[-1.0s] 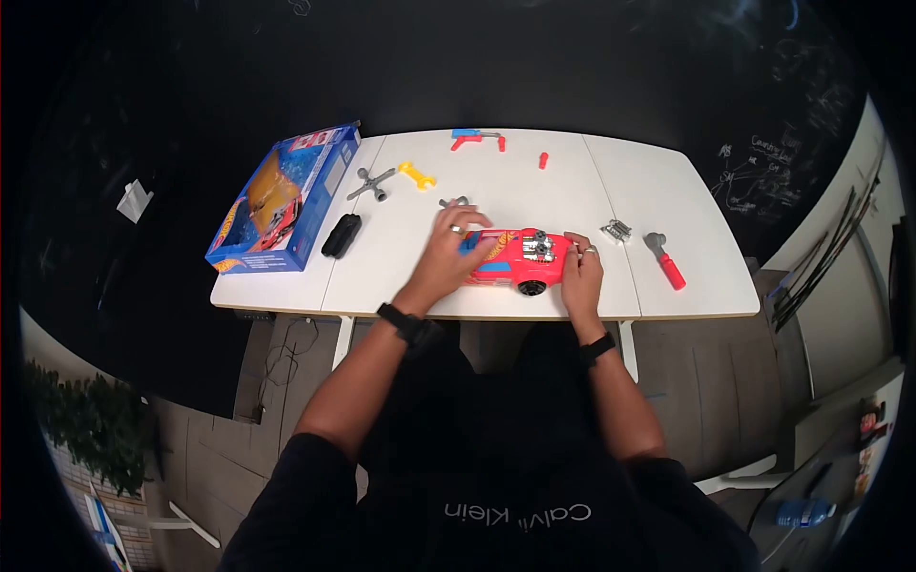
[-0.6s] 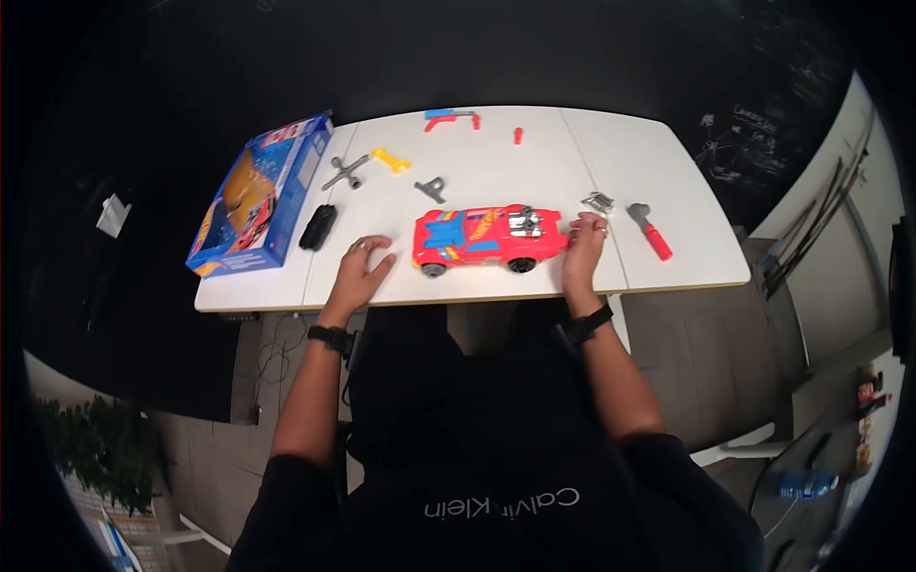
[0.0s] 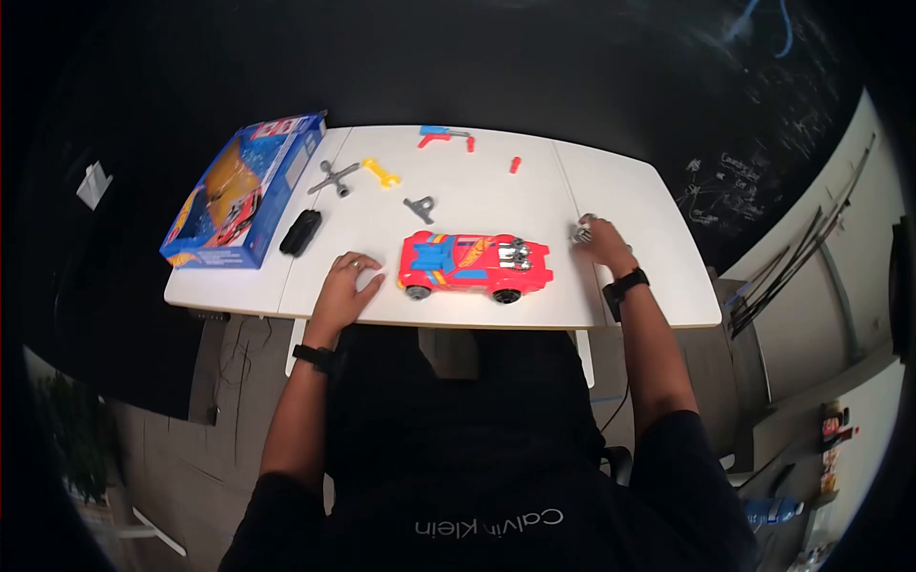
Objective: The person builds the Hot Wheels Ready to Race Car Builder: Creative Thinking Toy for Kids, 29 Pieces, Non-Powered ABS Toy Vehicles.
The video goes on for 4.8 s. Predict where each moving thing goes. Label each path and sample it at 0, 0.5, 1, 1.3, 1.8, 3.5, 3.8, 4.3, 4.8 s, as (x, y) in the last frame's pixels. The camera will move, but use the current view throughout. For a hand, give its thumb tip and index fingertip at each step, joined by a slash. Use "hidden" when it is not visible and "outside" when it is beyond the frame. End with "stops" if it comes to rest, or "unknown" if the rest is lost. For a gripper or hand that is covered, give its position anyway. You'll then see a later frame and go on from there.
red toy race car: (475, 265) (475, 265) (475, 265) (475, 264) (479, 251) (479, 251) (479, 251) (478, 253) (480, 227)
chrome toy engine piece with pipes: (581, 233) (431, 257) (429, 260) (438, 240) (438, 240) (438, 240) (438, 240) (438, 240) (427, 233)
left hand: (378, 274)/(374, 263) (415, 292)/(395, 255) stops
right hand: (574, 241)/(580, 218) (434, 265)/(427, 246) (421, 301)/(426, 245) (434, 315)/(430, 267) (457, 328)/(443, 294) unknown

